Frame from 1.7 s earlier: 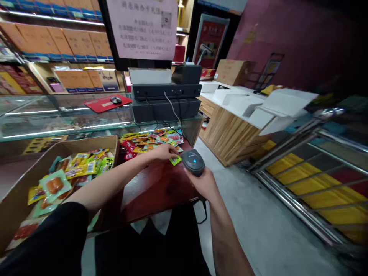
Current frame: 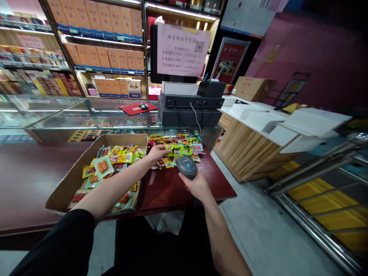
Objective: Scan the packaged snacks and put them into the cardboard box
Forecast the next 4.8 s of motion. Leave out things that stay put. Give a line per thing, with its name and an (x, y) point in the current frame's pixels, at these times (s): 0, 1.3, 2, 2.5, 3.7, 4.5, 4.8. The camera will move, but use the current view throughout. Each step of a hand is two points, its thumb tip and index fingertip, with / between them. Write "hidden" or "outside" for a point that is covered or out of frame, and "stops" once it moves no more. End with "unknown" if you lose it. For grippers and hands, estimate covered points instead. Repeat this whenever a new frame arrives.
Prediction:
black handheld barcode scanner: (186, 166) (160, 163) (205, 166) (202, 166) (170, 155) (156, 159) (172, 159)
pale green sausage packet: (178, 158) (178, 158) (178, 158) (179, 160) (159, 144) (101, 150) hidden
left hand: (174, 151)/(170, 151) (119, 132)/(118, 134) (186, 154)/(184, 153) (179, 166)/(183, 161) (160, 146)/(159, 142) (97, 134)/(95, 133) (135, 136)/(132, 135)
right hand: (180, 173)/(181, 172) (156, 172)/(158, 167) (199, 171)/(199, 170) (196, 171)/(196, 171) (163, 163)/(164, 159) (150, 169)/(151, 164) (165, 168)/(166, 163)

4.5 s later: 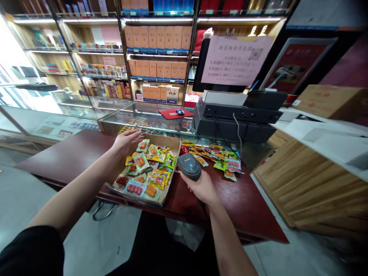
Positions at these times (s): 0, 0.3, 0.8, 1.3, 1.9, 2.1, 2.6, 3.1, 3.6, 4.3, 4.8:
black handheld barcode scanner: (189, 166) (205, 169) (251, 185) (260, 192) (228, 183) (213, 176) (204, 169) (207, 171) (199, 169) (217, 174) (277, 201)
lime green snack packet: (221, 165) (221, 165) (221, 165) (222, 166) (206, 161) (196, 150) (191, 148) (191, 149) (171, 140) hidden hidden
left hand: (143, 132)/(141, 131) (172, 139)/(169, 138) (227, 163)/(222, 160) (223, 171)/(218, 162) (205, 161)/(199, 157) (192, 152)/(186, 151) (189, 152)/(189, 147) (189, 153)/(190, 147) (169, 141)/(167, 139) (192, 146)/(189, 145) (234, 180)/(240, 174)
right hand: (182, 174)/(183, 169) (197, 177)/(198, 172) (241, 189)/(241, 184) (250, 195)/(251, 190) (219, 189)/(220, 186) (204, 183)/(206, 179) (195, 177)/(197, 173) (197, 178)/(199, 173) (191, 177)/(192, 174) (208, 181)/(209, 179) (262, 204)/(261, 201)

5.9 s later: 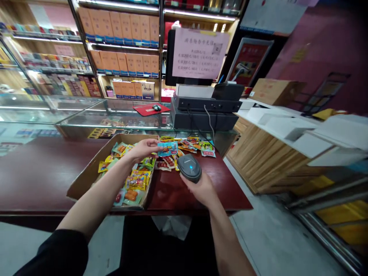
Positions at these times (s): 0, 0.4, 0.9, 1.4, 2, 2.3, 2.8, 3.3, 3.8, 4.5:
black handheld barcode scanner: (189, 167) (184, 167) (183, 165) (161, 149) (208, 160) (212, 168) (205, 166) (192, 159) (193, 160) (192, 156)
blue sausage snack packet: (167, 149) (166, 150) (162, 147) (108, 165) stops
lime green snack packet: hidden hidden hidden hidden (185, 171) (184, 172) (184, 153) (176, 141) (177, 143) (121, 169)
left hand: (164, 150)/(162, 147) (162, 149)/(161, 147) (159, 146)/(157, 145) (122, 136)/(121, 135) (189, 168)/(191, 163) (184, 179)/(187, 172) (182, 152)/(180, 152) (175, 142)/(172, 142) (176, 143)/(174, 142) (118, 131)/(117, 131)
right hand: (182, 175)/(183, 171) (177, 175)/(178, 171) (175, 172)/(176, 167) (156, 159)/(157, 154) (200, 167)/(201, 163) (205, 174)/(205, 173) (198, 173)/(198, 170) (185, 167)/(186, 162) (187, 167)/(188, 164) (186, 164)/(187, 161)

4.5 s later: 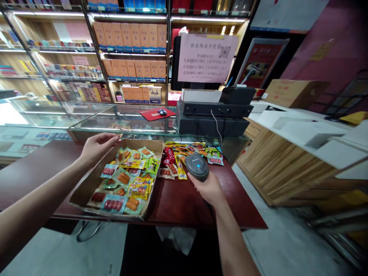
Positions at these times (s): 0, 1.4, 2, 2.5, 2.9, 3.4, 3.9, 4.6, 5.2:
black handheld barcode scanner: (197, 166) (216, 172) (189, 175) (192, 180) (192, 180) (192, 175) (185, 170) (211, 175) (235, 179)
lime green snack packet: hidden (188, 156) (169, 152) (177, 155) (177, 156) (161, 144) (119, 176) stops
left hand: (120, 138)/(120, 137) (187, 160)/(188, 159) (170, 154)/(167, 149) (175, 159)/(173, 153) (176, 160)/(174, 154) (159, 146)/(155, 144) (134, 138)/(133, 136) (204, 156)/(205, 151) (196, 162)/(201, 161)
right hand: (189, 174)/(191, 170) (208, 179)/(209, 174) (181, 184)/(183, 177) (183, 189)/(186, 181) (184, 189)/(186, 182) (183, 185)/(186, 180) (177, 180)/(179, 176) unknown

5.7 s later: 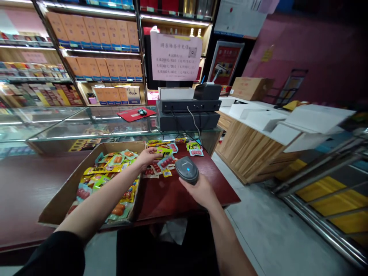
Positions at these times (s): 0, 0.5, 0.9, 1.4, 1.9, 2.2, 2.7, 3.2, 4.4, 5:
black handheld barcode scanner: (187, 169) (178, 170) (178, 170) (176, 170) (161, 168) (181, 167) (203, 177) (202, 181) (188, 186) (161, 153)
lime green snack packet: (164, 152) (161, 152) (161, 152) (146, 143) (104, 188) stops
blue sausage snack packet: (167, 162) (167, 162) (167, 162) (167, 162) (167, 162) (167, 162) (167, 162) (174, 183) (170, 162) (107, 143)
left hand: (166, 155)/(161, 153) (161, 153)/(156, 152) (161, 154)/(157, 151) (147, 145)/(143, 145) (110, 144)/(108, 144) (151, 151)/(149, 150) (176, 180)/(175, 171) (177, 181)/(175, 177) (174, 158)/(168, 154) (110, 136)/(109, 134)
right hand: (181, 178)/(182, 172) (171, 180)/(173, 172) (171, 181)/(173, 172) (169, 181)/(171, 172) (155, 178)/(157, 170) (174, 178)/(176, 171) (197, 186)/(198, 181) (195, 190)/(195, 185) (182, 197)/(182, 189) (155, 165)/(156, 159)

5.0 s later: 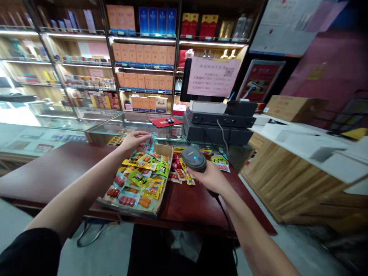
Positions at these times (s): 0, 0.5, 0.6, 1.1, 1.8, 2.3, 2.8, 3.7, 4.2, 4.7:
black handheld barcode scanner: (194, 159) (204, 146) (209, 150) (219, 170) (206, 155) (201, 156) (201, 155) (186, 151) (222, 157) hidden
yellow snack packet: (201, 172) (201, 172) (201, 172) (202, 173) (191, 146) (188, 144) (188, 147) (149, 143) hidden hidden
left hand: (152, 136)/(149, 136) (180, 148)/(178, 148) (189, 152)/(187, 152) (197, 175)/(201, 172) (191, 147)/(185, 145) (190, 145)/(188, 144) (188, 145)/(185, 143) (153, 132)/(149, 133) (195, 155)/(195, 153) (199, 161)/(201, 159)
right hand: (188, 169)/(187, 163) (199, 155)/(201, 152) (205, 158)/(207, 155) (216, 177)/(217, 174) (200, 163)/(206, 169) (195, 163)/(199, 167) (196, 162)/(200, 166) (182, 160)/(183, 160) (216, 164)/(221, 170) unknown

